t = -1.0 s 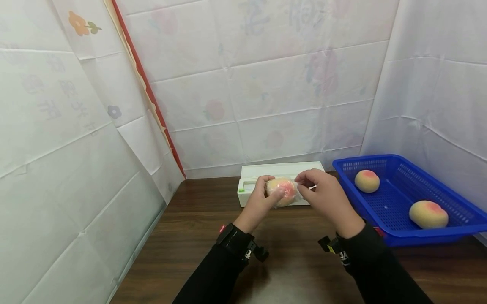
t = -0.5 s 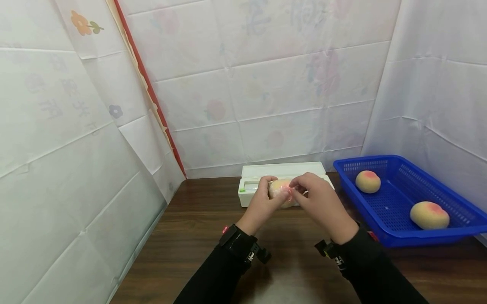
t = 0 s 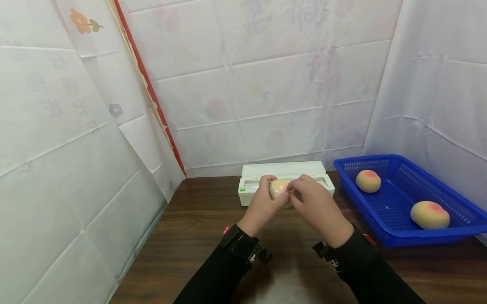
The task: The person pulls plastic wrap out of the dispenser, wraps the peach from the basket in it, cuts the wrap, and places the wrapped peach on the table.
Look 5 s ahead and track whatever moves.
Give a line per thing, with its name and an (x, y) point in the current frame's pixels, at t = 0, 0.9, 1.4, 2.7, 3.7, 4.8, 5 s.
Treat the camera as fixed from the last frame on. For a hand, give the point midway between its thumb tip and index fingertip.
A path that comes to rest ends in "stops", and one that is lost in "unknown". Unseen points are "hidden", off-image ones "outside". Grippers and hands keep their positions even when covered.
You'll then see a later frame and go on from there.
peach in clear plastic wrap: (281, 191) (270, 182) (275, 185) (281, 187) (278, 184) (276, 187) (274, 187)
left hand: (277, 186) (262, 176) (270, 179) (277, 182) (272, 178) (269, 177) (264, 175)
right hand: (282, 195) (291, 181) (282, 185) (284, 189) (285, 170) (271, 179) (266, 183)

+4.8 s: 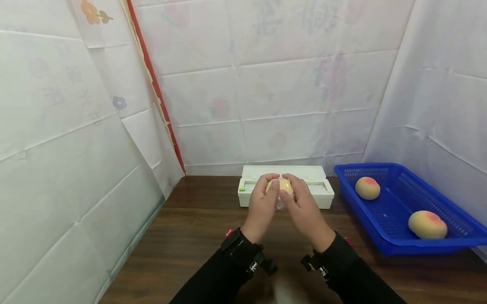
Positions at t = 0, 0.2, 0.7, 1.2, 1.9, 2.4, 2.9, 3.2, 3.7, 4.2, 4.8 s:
peach in clear plastic wrap: (279, 190) (277, 190) (277, 189) (280, 189) (276, 188) (280, 189) (281, 192) (275, 186) (285, 177) stops
left hand: (272, 179) (268, 177) (268, 177) (267, 173) (270, 176) (274, 177) (273, 182) (263, 173) (273, 176) stops
right hand: (275, 182) (270, 185) (270, 188) (273, 188) (274, 183) (276, 180) (275, 183) (273, 182) (287, 175) (289, 176) (285, 174)

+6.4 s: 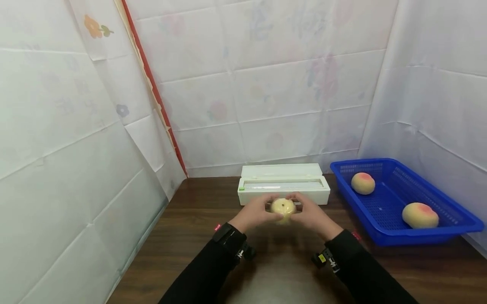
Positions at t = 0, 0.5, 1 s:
peach in clear plastic wrap: (283, 209) (285, 217) (284, 222)
left hand: (276, 206) (279, 219) (277, 223)
right hand: (281, 209) (283, 217) (283, 224)

